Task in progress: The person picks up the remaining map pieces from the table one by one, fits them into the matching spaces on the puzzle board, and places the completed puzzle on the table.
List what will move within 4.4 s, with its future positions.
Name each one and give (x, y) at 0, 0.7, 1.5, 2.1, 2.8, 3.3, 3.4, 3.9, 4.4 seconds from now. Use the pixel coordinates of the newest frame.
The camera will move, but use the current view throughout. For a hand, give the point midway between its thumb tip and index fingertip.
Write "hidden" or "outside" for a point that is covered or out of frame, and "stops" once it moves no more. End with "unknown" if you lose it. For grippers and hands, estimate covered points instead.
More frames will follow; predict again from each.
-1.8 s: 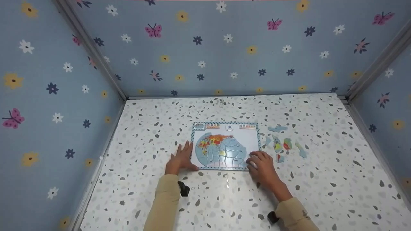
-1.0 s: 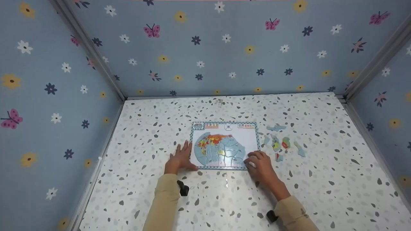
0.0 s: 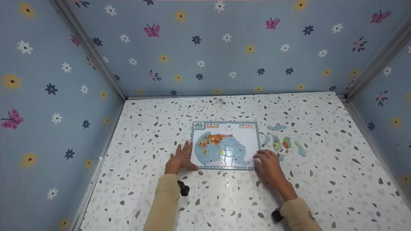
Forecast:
small blue puzzle piece with red patch: (281, 157) (281, 157) (281, 157) (281, 156) (281, 156) (279, 157) (279, 157) (277, 154) (273, 153)
right hand: (248, 157) (261, 155) (275, 154) (276, 154) (277, 154) (279, 154) (278, 153) (277, 151) (273, 149)

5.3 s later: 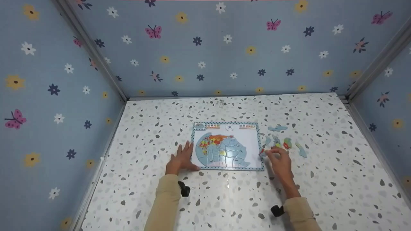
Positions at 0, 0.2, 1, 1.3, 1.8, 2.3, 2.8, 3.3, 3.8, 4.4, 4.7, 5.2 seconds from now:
small blue puzzle piece with red patch: (263, 153) (260, 153) (252, 155) (250, 156) stops
right hand: (263, 149) (261, 149) (252, 151) (250, 152) (250, 154) (249, 155) (248, 155) (248, 155) (247, 156) (247, 155) (247, 155) (259, 148)

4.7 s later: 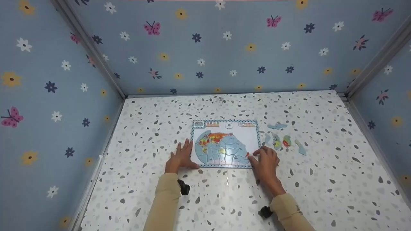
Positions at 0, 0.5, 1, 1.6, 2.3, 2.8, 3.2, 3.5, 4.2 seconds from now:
long blue and yellow-green puzzle piece: (277, 142) (277, 142) (277, 142) (277, 142) (275, 141) (273, 141) (267, 140) (265, 140) (259, 142)
right hand: (247, 153) (258, 145) (272, 141) (275, 142) (273, 141) (270, 140) (265, 141) (262, 142) (257, 143)

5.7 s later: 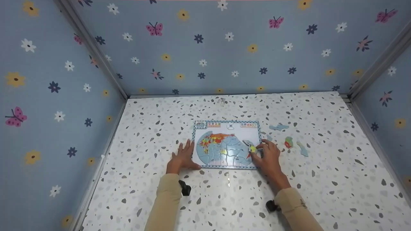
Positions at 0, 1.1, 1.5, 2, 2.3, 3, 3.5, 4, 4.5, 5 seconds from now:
right hand: (249, 148) (247, 147) (246, 146) (248, 146) (249, 146) (255, 142) (268, 139) (278, 138) (286, 138) (286, 139)

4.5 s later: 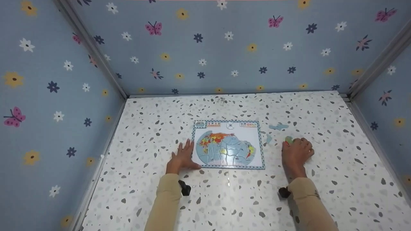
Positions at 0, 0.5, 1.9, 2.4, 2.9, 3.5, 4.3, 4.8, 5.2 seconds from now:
green, red and yellow puzzle piece: (288, 141) (288, 140) (269, 134) (261, 133) (253, 133) (244, 134) (240, 136) stops
right hand: (286, 138) (286, 138) (265, 132) (257, 131) (250, 132) (241, 132) (236, 134) stops

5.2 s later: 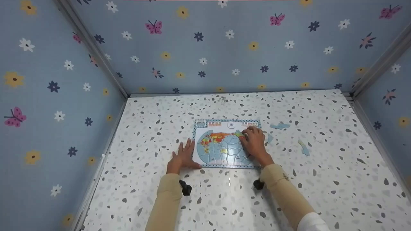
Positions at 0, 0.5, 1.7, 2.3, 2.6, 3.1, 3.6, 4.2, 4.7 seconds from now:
right hand: (236, 132) (239, 132) (241, 133) (251, 131) (256, 132) (266, 134) stops

